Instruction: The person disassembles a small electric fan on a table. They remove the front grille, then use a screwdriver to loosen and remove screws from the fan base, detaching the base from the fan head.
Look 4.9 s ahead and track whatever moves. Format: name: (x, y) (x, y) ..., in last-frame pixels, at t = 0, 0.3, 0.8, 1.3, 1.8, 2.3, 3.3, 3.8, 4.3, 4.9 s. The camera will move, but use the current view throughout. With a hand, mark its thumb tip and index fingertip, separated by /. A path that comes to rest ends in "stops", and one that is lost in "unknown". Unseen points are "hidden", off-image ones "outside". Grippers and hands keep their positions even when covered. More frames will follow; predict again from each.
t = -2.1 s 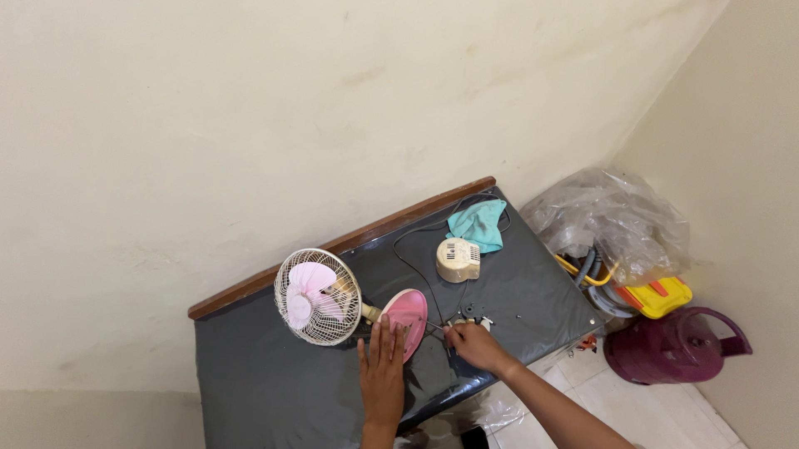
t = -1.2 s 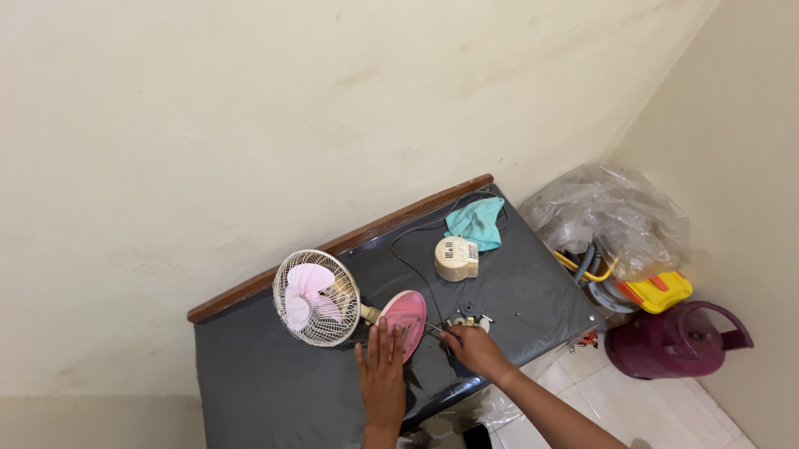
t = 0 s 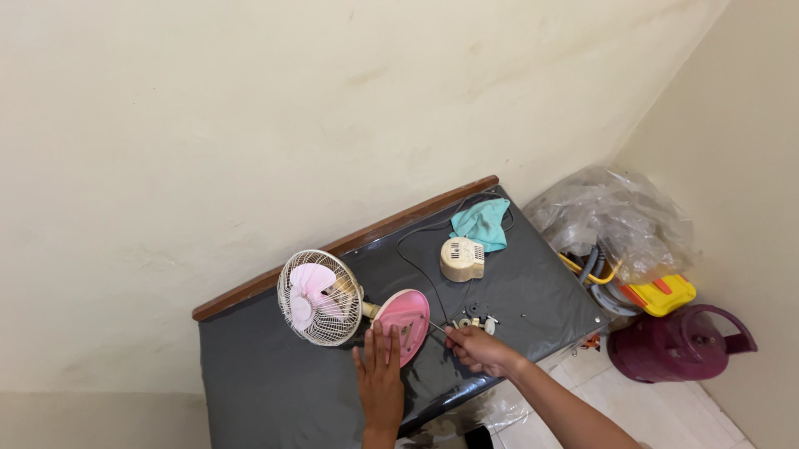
right hand: (449, 328)/(454, 347) (444, 328)/(453, 337) (449, 327)/(441, 335) (444, 325)/(449, 346) (438, 331)/(446, 331) (438, 325)/(446, 348) (443, 333)/(455, 336) (446, 323)/(445, 343) (442, 334)/(454, 337) (446, 334)/(439, 342)

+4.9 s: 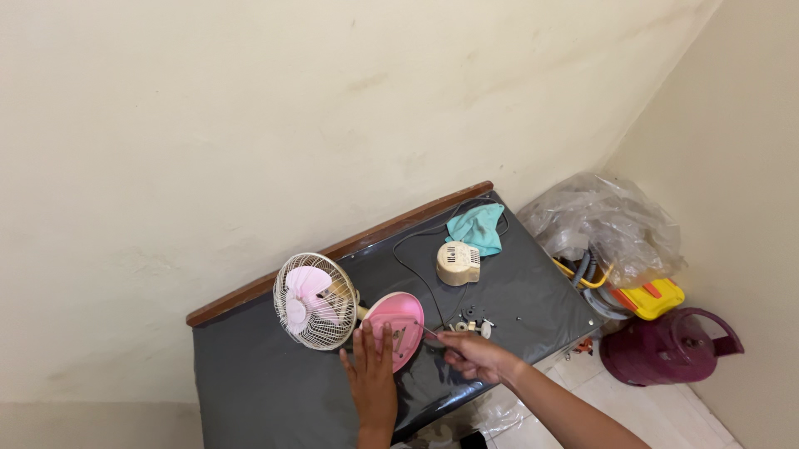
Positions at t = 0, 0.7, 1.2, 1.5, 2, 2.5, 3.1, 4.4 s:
right hand: (444, 336)/(437, 345) (437, 342)/(450, 339) (441, 330)/(450, 349) (440, 343)/(454, 342) (446, 337)/(440, 348) (442, 346)/(454, 345) (442, 335)/(452, 345) (441, 337)/(456, 338)

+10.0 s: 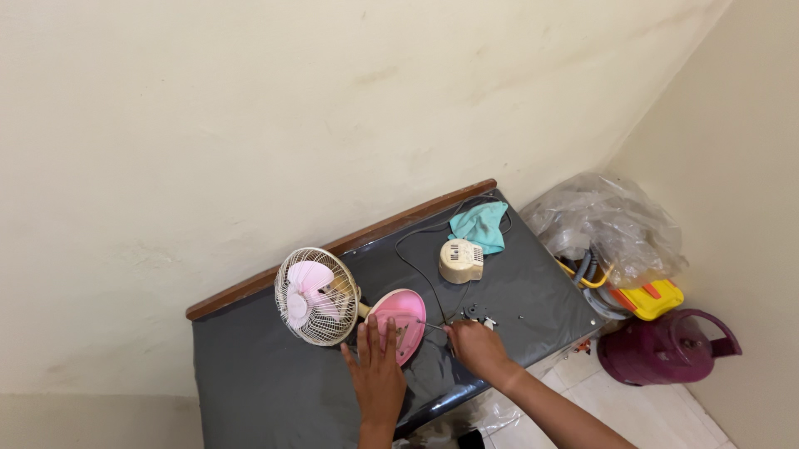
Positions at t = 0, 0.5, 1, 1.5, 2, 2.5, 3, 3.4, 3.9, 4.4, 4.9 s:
blue-handled screwdriver: (446, 329) (443, 329) (448, 334) (446, 334) (448, 338) (476, 327) (506, 316) (507, 319) (515, 323) stops
left hand: (388, 357)/(388, 321) (393, 359)/(391, 322) (395, 359)/(392, 321) (402, 368)/(393, 325) (410, 369)/(398, 326) (450, 379)/(447, 334) (483, 374)/(484, 335) (481, 372)/(478, 333) (456, 377)/(450, 337) (428, 392)/(418, 353) (421, 393)/(412, 352)
right hand: (446, 328)/(456, 337) (443, 330)/(454, 337) (445, 338)/(453, 335) (447, 340)/(451, 335) (451, 345)/(455, 338) (479, 336)/(476, 322) (510, 328)/(510, 315) (510, 329)/(509, 317) (466, 327)/(467, 319) (426, 334)/(429, 331) (423, 329)/(428, 326)

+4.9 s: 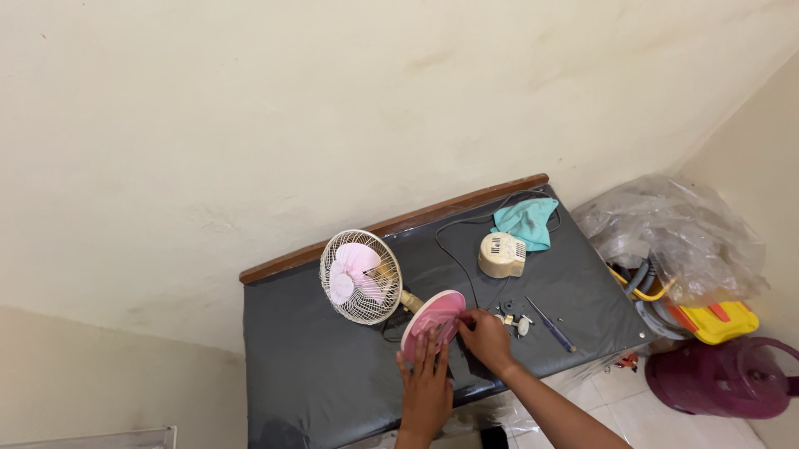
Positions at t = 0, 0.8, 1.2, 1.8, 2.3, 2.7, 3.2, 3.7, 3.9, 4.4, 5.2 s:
blue-handled screwdriver: (552, 327) (552, 327) (552, 327) (552, 327) (552, 327) (552, 327) (552, 327) (552, 320) (530, 327) (469, 357) (464, 359)
left hand: (448, 381)/(443, 341) (446, 380)/(443, 339) (447, 379)/(445, 338) (458, 378)/(451, 337) (496, 405)/(502, 363) (491, 401)/(496, 360) (482, 396)/(484, 357) (484, 397)/(482, 357) (478, 399)/(474, 358) (460, 397)/(453, 359) (443, 397)/(438, 364)
right hand: (457, 320)/(461, 317) (460, 316)/(462, 319) (459, 319)/(464, 318) (479, 328)/(484, 324) (513, 347)/(515, 339) (515, 350)/(519, 342) (550, 340)/(556, 325) (559, 336)/(562, 320) (538, 345)/(539, 327) (487, 375)/(483, 359) (481, 377)/(477, 361)

